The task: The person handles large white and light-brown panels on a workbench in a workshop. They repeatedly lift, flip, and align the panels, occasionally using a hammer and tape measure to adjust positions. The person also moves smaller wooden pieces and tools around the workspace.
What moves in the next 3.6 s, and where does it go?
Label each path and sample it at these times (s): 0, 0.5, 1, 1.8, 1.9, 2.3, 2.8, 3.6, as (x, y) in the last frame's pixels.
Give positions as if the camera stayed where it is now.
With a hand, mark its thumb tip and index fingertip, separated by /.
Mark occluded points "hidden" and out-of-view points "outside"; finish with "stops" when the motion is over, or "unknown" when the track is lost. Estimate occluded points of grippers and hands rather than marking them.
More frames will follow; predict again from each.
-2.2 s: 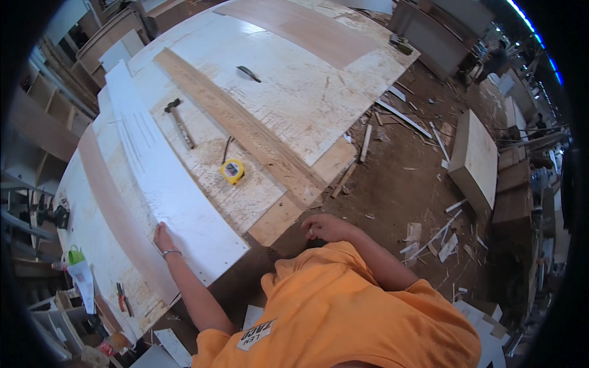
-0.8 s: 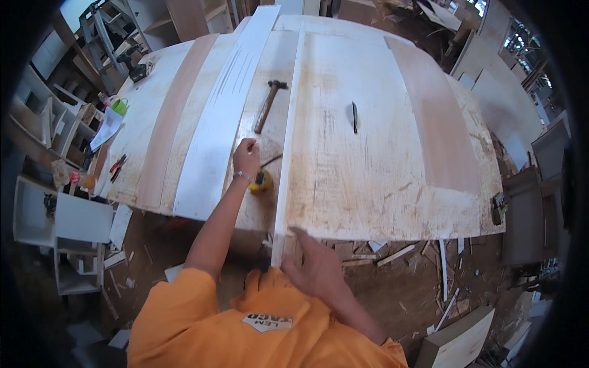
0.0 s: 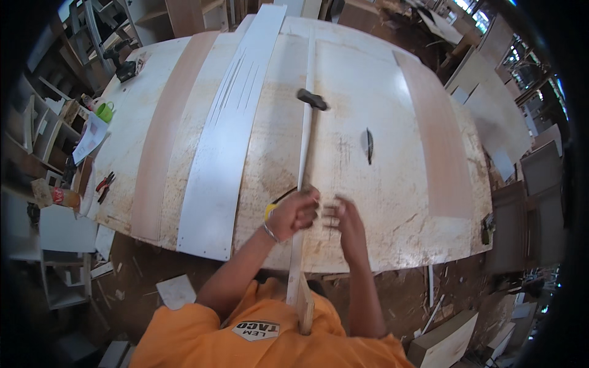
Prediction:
T-shaped wooden saw fence: (305, 161) (300, 170) (297, 173) (303, 152) (302, 148) (305, 145) (317, 163) (326, 160)
wooden-handled hammer: (309, 138) (320, 243) (316, 238) (322, 102) (316, 100) (325, 101) (410, 209) (410, 222)
left hand: (312, 192)/(313, 199) (296, 202)/(283, 207) (293, 205)/(280, 219) (298, 223)/(288, 223) (298, 223)/(288, 222) (298, 223)/(287, 219) (319, 220)/(301, 205) (282, 223)/(267, 198)
right hand: (340, 207)/(332, 198) (321, 232)/(314, 237) (317, 222)/(310, 228) (316, 104)/(311, 107) (314, 104)/(310, 107) (321, 111)/(317, 114) (407, 231)/(413, 220) (343, 245)/(344, 232)

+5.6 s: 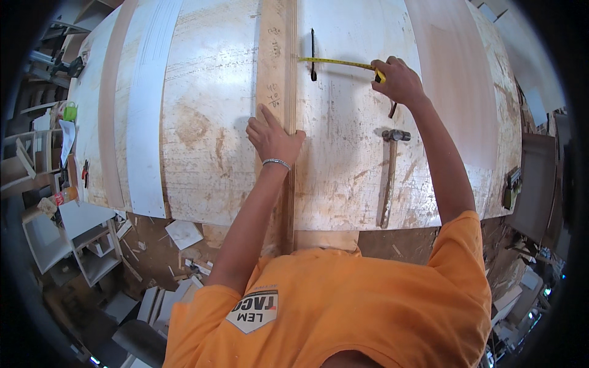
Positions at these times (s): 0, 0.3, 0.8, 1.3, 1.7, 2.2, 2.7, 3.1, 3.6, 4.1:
T-shaped wooden saw fence: (277, 87) (276, 86) (276, 92) (277, 85) (277, 88) (263, 142) (247, 143) (241, 112) (220, 68) (210, 60)
wooden-handled hammer: (391, 173) (391, 173) (391, 173) (391, 173) (391, 173) (319, 194) (298, 192) (290, 87) (284, 2) (287, 9)
yellow tape measure: (380, 74) (381, 76) (380, 75) (392, 81) (395, 95) stops
left hand: (299, 134)/(260, 110) (301, 134)/(262, 110) (297, 132)/(261, 108) (297, 132)/(261, 108) (297, 131)/(259, 108) (271, 118)/(267, 100) (273, 119)/(269, 100) (274, 110)/(265, 97) (274, 114)/(268, 104) (276, 116)/(269, 105)
right hand: (379, 83)/(377, 68) (379, 85)/(377, 69) (380, 83)/(377, 67) (384, 90)/(389, 59) (388, 142)/(406, 131) (323, 207)/(331, 204) (298, 200)/(308, 196) (290, 87)/(298, 93) (284, 1)/(294, 5) (281, 6)/(289, 7)

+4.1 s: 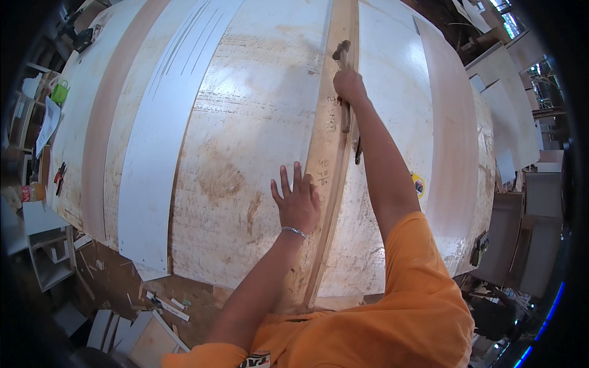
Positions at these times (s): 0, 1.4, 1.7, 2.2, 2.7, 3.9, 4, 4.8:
long white slotted panel: (170, 83) (177, 77) (194, 69) (263, 94) (353, 133) (345, 138) (343, 135) (312, 116)
T-shaped wooden saw fence: (329, 147) (325, 192) stops
wooden-handled hammer: (344, 78) (262, 125) stops
yellow tape measure: (417, 185) (383, 203) (211, 259) (211, 257) stops
left hand: (313, 191)/(307, 177) (166, 216)/(151, 212) (140, 212)/(125, 207) (222, 301)/(215, 286) (315, 308)/(306, 310) (327, 331)/(330, 321) (328, 327)/(337, 314) (314, 316)/(335, 298)
right hand: (336, 71)/(340, 73) (368, 208)/(381, 187) (217, 260)/(212, 233) (299, 296)/(305, 286) (362, 306)/(374, 292) (351, 299)/(367, 285) (352, 295)/(369, 281) (358, 297)/(364, 282)

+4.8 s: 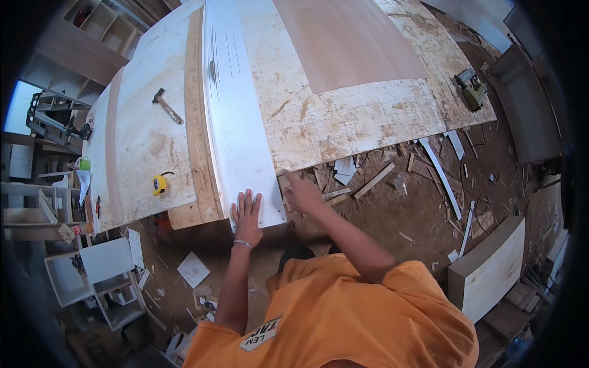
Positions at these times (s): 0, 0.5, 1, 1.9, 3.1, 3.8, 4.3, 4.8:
long white slotted panel: (231, 87) (226, 85) (227, 112) (235, 99) (247, 102) (220, 97) (221, 96) (225, 93)
left hand: (256, 226)/(258, 196) (253, 226)/(256, 197) (284, 277)/(267, 249) (226, 108)/(233, 104) (241, 149)/(242, 143) (223, 163)/(222, 159) (225, 160)/(223, 156) (256, 188)/(243, 172)
right hand: (287, 190)/(290, 172) (276, 189)/(280, 186) (275, 205)/(274, 195) (272, 185)/(277, 176) (312, 216)/(319, 211) (281, 229)/(291, 208) (285, 226)/(291, 208) (285, 217)/(294, 194)

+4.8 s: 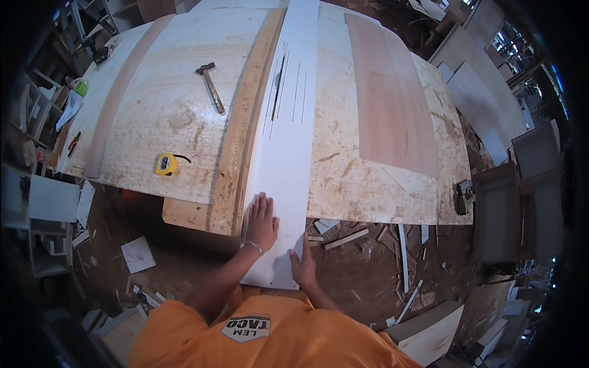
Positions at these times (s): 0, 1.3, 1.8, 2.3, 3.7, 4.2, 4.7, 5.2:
long white slotted panel: (288, 115) (311, 119) (301, 112) (297, 107) (292, 122) (286, 118) (285, 116) (291, 115)
left hand: (275, 218)/(269, 198) (262, 250)/(277, 226) (264, 255)/(240, 248) (256, 238)/(259, 231) (265, 258)/(263, 249) (272, 277)/(266, 264) (264, 258)/(264, 253) (262, 257)/(264, 252)
right hand: (294, 254)/(308, 236) (377, 228)/(372, 225) (387, 214)/(382, 205) (374, 226)/(365, 225) (341, 258)/(342, 251) (339, 268)/(343, 256) (312, 284)/(309, 263) (321, 283)/(319, 257)

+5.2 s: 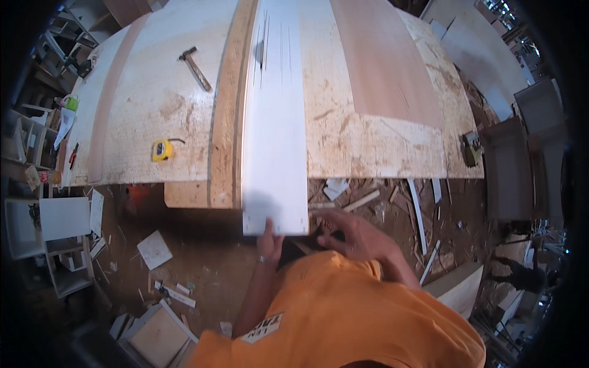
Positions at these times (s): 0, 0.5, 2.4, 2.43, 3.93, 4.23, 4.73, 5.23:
long white slotted panel: (274, 78) (279, 77) (349, 54) stops
wide light-brown plywood sheet: (385, 55) (385, 55) (403, 81) (403, 88) (344, 277) (348, 246) (322, 149) (324, 133)
left hand: (268, 227)/(270, 222) (264, 210)/(270, 207) (365, 123)/(353, 115) (372, 135)/(359, 126) outside outside (294, 280)/(286, 276) (288, 243)/(288, 232)
right hand: (325, 242)/(321, 215) (343, 224)/(342, 201) (438, 144)/(431, 147) (436, 155)/(429, 159) (367, 218)/(363, 212) (374, 186)/(371, 182) (372, 89)/(374, 96) (381, 200)/(375, 196)

